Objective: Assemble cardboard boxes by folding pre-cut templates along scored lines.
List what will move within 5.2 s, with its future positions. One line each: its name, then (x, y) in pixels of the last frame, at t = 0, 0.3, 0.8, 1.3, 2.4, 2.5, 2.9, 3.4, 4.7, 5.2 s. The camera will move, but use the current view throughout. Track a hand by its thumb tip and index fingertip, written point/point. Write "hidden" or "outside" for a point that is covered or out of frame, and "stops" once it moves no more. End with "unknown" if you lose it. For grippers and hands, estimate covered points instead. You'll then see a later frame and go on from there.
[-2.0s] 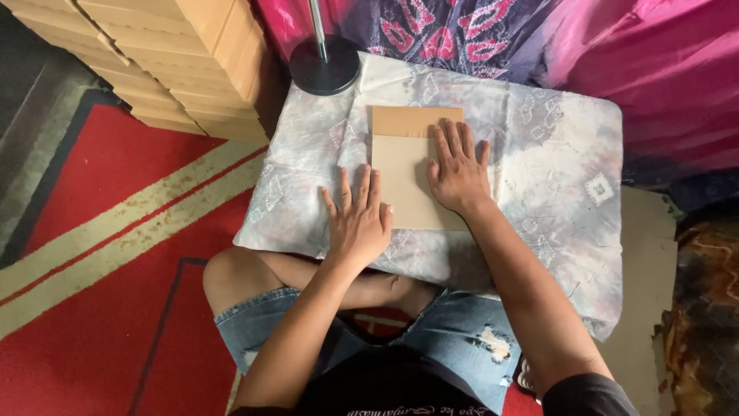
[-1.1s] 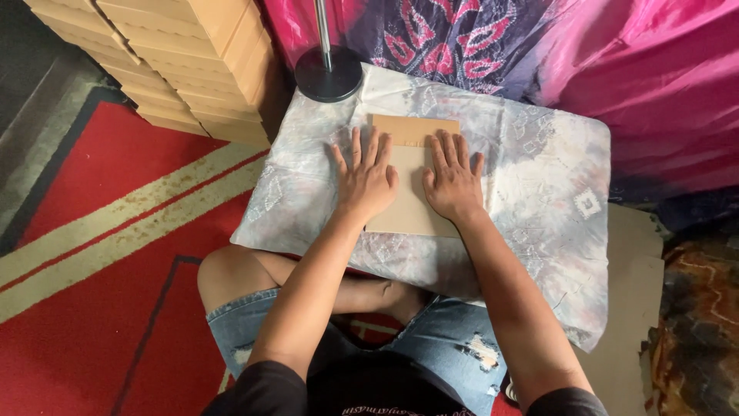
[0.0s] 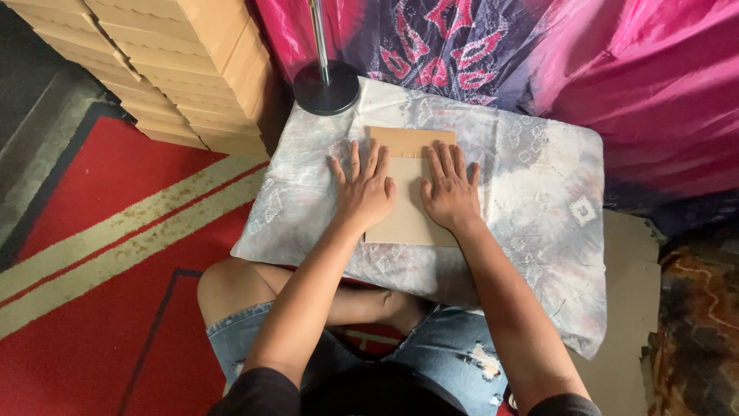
folded brown cardboard box template: (411, 186) (413, 186) (413, 187) (412, 186) (410, 187) (411, 187) (411, 190) (412, 192) (407, 207) (408, 183)
left hand: (391, 183)/(385, 150) (401, 226)/(399, 191) (397, 211)/(393, 175) (394, 185)/(389, 153) (393, 177)/(390, 146) (401, 193)/(396, 159) (391, 186)/(393, 155) (405, 216)/(410, 182) (393, 206)/(374, 188) (401, 191)/(426, 153)
right hand: (425, 182)/(430, 149) (424, 182)/(429, 149) (423, 182)/(429, 149) (425, 182)/(430, 150) (424, 183)/(426, 151) (423, 183)/(426, 151) (423, 184)/(426, 152) (423, 185)/(427, 154) (456, 223)/(467, 204) (454, 158)/(456, 144)

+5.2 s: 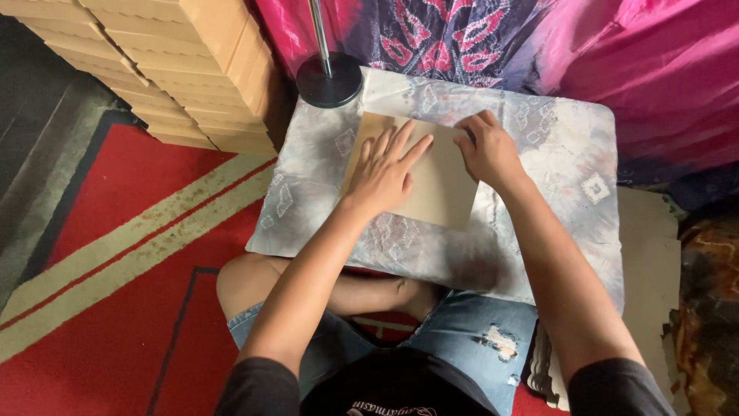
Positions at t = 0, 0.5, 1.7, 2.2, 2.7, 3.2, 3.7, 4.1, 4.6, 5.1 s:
folded brown cardboard box template: (412, 169) (417, 162) (420, 164) (403, 168) stops
left hand: (405, 176)/(429, 136) (409, 156)/(421, 134) (413, 159)/(425, 135) (419, 154)/(416, 138) (410, 154)/(414, 142) stops
right hand: (458, 140)/(460, 126) (449, 143)/(452, 126) (448, 155)/(465, 124) (427, 198)/(423, 165) (439, 183)/(433, 146) (445, 184)/(442, 148) (452, 182)/(447, 148) (450, 175)/(446, 141) (448, 177)/(441, 145) (452, 174)/(449, 140)

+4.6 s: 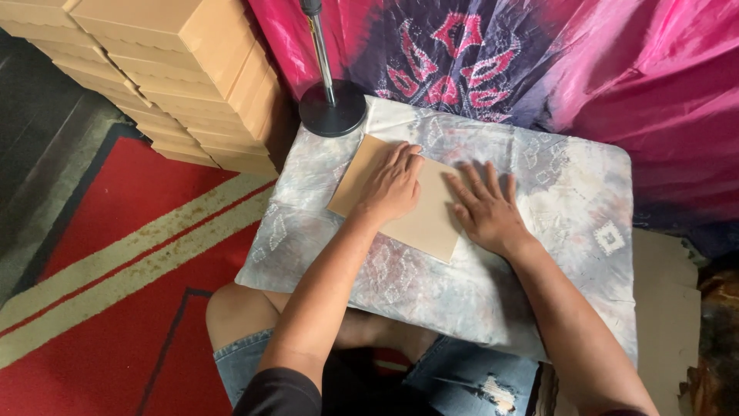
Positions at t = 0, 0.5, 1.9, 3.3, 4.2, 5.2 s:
right hand: (454, 208)/(448, 175) (458, 205)/(457, 171) (434, 245)/(422, 205) (422, 249)/(404, 218) (420, 252)/(403, 222) (428, 232)/(415, 202)

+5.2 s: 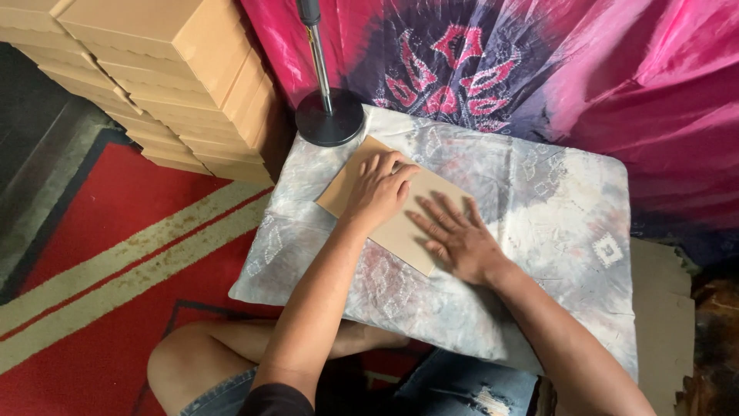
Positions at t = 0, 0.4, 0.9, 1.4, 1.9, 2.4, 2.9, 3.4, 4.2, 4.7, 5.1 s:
right hand: (419, 243)/(405, 212) (416, 253)/(401, 222) (418, 248)/(401, 216) (422, 244)/(405, 214) (427, 240)/(408, 208) (440, 227)/(426, 192) (437, 228)/(422, 195) (443, 227)/(432, 193) (420, 254)/(401, 224) (434, 236)/(418, 204) (421, 248)/(405, 218)

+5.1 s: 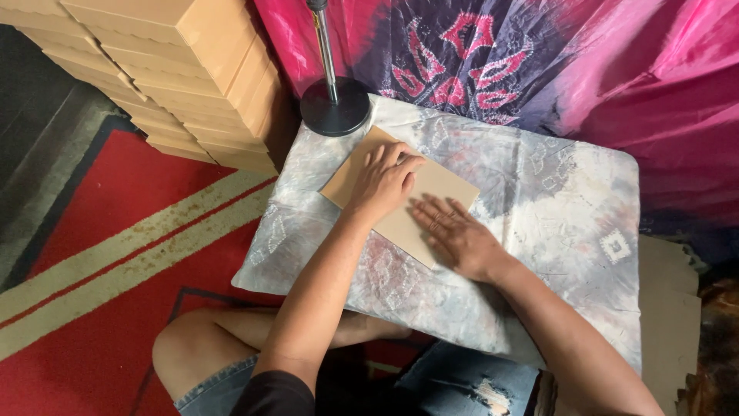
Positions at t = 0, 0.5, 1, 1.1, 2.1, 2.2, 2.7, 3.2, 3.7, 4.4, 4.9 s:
right hand: (425, 241)/(409, 210) (445, 218)/(437, 184) (431, 230)/(419, 195) (420, 252)/(398, 222) (426, 239)/(407, 207) (441, 226)/(428, 191) (441, 230)/(430, 194) (424, 255)/(403, 221) (426, 250)/(402, 217) (432, 241)/(415, 202) (429, 243)/(412, 206)

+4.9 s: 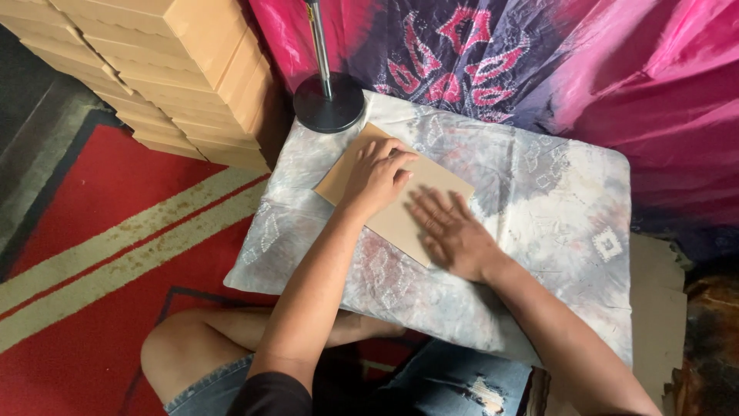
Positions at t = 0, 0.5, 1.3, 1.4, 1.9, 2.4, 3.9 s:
folded brown cardboard box template: (395, 193) (395, 192) (397, 194) (395, 193) (392, 200) (435, 205) (425, 219)
left hand: (408, 176)/(414, 160) (409, 175)/(414, 159) (410, 176)/(414, 160) (408, 175)/(415, 158) (378, 233)/(380, 204) (428, 257)/(422, 223) (409, 212)/(415, 180)
right hand: (420, 240)/(404, 202) (419, 243)/(404, 205) (454, 205)/(451, 169) (465, 197)/(467, 166) (456, 201)/(468, 189) (490, 193)/(515, 143) (451, 210)/(454, 172)

